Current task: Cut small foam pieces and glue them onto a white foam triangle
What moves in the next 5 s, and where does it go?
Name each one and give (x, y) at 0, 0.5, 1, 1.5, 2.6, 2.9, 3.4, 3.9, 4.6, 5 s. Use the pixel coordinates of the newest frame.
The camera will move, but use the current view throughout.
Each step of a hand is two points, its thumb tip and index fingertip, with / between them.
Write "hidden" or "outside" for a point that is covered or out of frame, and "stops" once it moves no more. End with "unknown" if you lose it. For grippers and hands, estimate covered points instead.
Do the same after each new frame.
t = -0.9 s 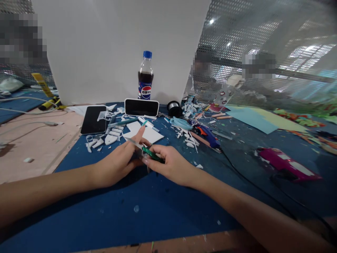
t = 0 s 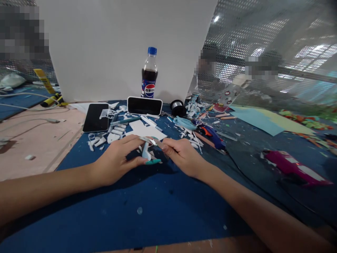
green utility knife: (163, 146) (162, 150) (159, 152) (162, 149) (172, 144) (171, 144) (170, 144) (165, 147) (162, 149) (164, 150)
small pale blue-white foam piece: (146, 152) (147, 154) (146, 151) (147, 153) (147, 150) (147, 149) (154, 154) (153, 162) (151, 153) (150, 158)
left hand: (147, 154)/(146, 150) (148, 157)/(153, 149) (146, 153)/(152, 139) (148, 155)/(150, 148) (147, 152)/(146, 148) (147, 151)/(142, 149) (151, 173)/(145, 169) (150, 169)/(155, 148) (145, 153)/(147, 152) (146, 155)/(151, 150)
right hand: (159, 145)/(167, 157) (157, 148)/(168, 160) (156, 152)/(165, 161) (158, 147)/(167, 158) (158, 146)/(156, 154) (158, 143)/(161, 155) (157, 145)/(160, 150) (154, 152)/(158, 160) (152, 145)/(159, 165) (148, 153)/(156, 161)

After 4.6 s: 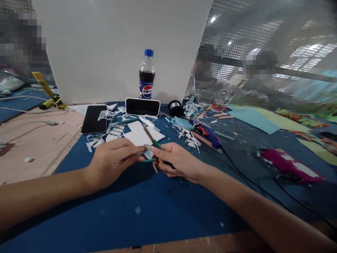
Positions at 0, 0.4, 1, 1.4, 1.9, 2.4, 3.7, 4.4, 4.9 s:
green utility knife: (159, 149) (161, 150) (165, 143) (160, 151) (157, 153) (161, 151) (158, 155) stops
small pale blue-white foam piece: (148, 153) (148, 158) (148, 150) (144, 146) (143, 148) (143, 147) (144, 150) stops
left hand: (142, 153)/(145, 152) (144, 155)/(148, 150) (144, 153)/(144, 148) (138, 149)/(142, 144) (138, 149)/(142, 144) (138, 148)/(141, 144) (141, 152)/(149, 146) (141, 153)/(151, 144) (141, 155)/(151, 141)
right hand: (149, 145)/(156, 165) (145, 153)/(153, 161) (162, 144)/(167, 160) (158, 156)/(161, 159) (156, 157)/(158, 158) (162, 157)/(160, 156) (158, 158)/(158, 161) (159, 158)/(157, 161) (160, 158)/(156, 159)

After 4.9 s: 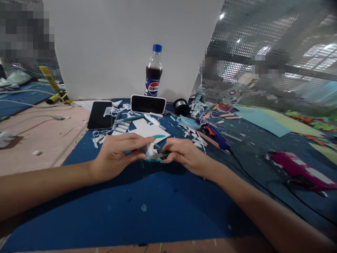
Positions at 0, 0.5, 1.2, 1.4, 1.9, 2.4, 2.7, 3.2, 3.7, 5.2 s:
left hand: (148, 154)/(161, 139) (148, 154)/(160, 139) (146, 150)/(160, 142) (145, 151)/(160, 143) (143, 150)/(160, 145) (145, 153)/(161, 148) (146, 153)/(164, 148) (145, 154)/(160, 148) (144, 152)/(161, 148) (148, 154)/(159, 149)

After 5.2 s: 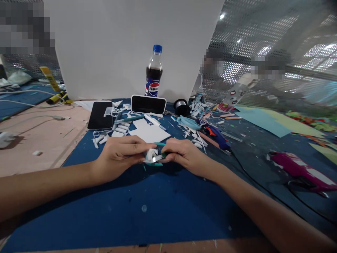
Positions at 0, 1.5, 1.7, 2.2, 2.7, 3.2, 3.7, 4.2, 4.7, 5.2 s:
left hand: (148, 154)/(159, 150) (146, 159)/(160, 153) (146, 159)/(158, 149) (145, 154)/(159, 149) (145, 156)/(159, 151) (146, 159)/(161, 154) (147, 160)/(161, 154) (149, 162)/(161, 155) (150, 157)/(158, 146) (143, 145)/(153, 146)

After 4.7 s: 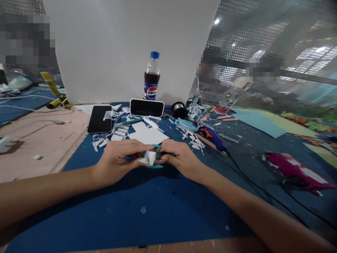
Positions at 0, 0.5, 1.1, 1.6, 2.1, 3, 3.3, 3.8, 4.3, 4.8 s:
green utility knife: (160, 155) (159, 153) (158, 155) (157, 153) (159, 151) (169, 141) (163, 151) (161, 147) (164, 144) (167, 147)
small pale blue-white foam piece: (150, 157) (149, 153) (150, 158) (149, 155) (149, 153) (152, 149) (148, 150) (150, 146) (151, 146) (152, 149)
left hand: (149, 159)/(156, 149) (142, 148)/(152, 149) (144, 154)/(156, 153) (142, 152)/(153, 149) (141, 149)/(156, 145) (148, 150)/(153, 143) (149, 149)/(154, 144) (149, 150)/(153, 139) (149, 149)/(149, 143) (147, 155)/(155, 135)
right hand: (158, 156)/(157, 161) (160, 154)/(157, 157) (158, 156)/(156, 160) (158, 157)/(157, 161) (156, 152)/(157, 158) (160, 142)/(161, 151) (155, 158)/(153, 156) (159, 151)/(155, 153) (160, 149)/(156, 151) (162, 151)/(158, 153)

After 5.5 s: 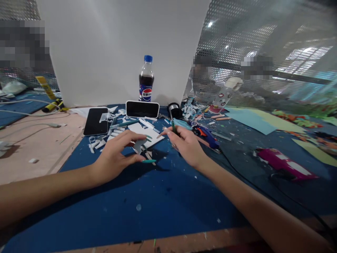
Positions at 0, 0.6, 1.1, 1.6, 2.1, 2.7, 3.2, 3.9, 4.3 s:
small pale blue-white foam piece: (139, 145) (146, 163) (150, 165) (154, 160) (160, 142) (171, 139) hidden hidden hidden
white square foam sheet: (146, 134) (148, 139) (150, 135) (129, 102) (122, 115) (140, 137) (133, 136) (136, 137) (137, 138)
left hand: (145, 153)/(145, 140) (141, 150)/(145, 134) (134, 149)/(142, 138) (113, 108)/(109, 85) (108, 107)/(110, 106) (125, 129)/(126, 125) (120, 128)/(122, 125) (123, 128)/(125, 126) (123, 129)/(126, 127)
right hand: (166, 129)/(162, 137) (171, 132)/(172, 127) (147, 171)/(145, 162) (152, 161)/(150, 161) (161, 141)/(161, 140) (172, 125)/(172, 127) (156, 140)/(155, 124) (159, 140)/(157, 126) (167, 133)/(168, 127)

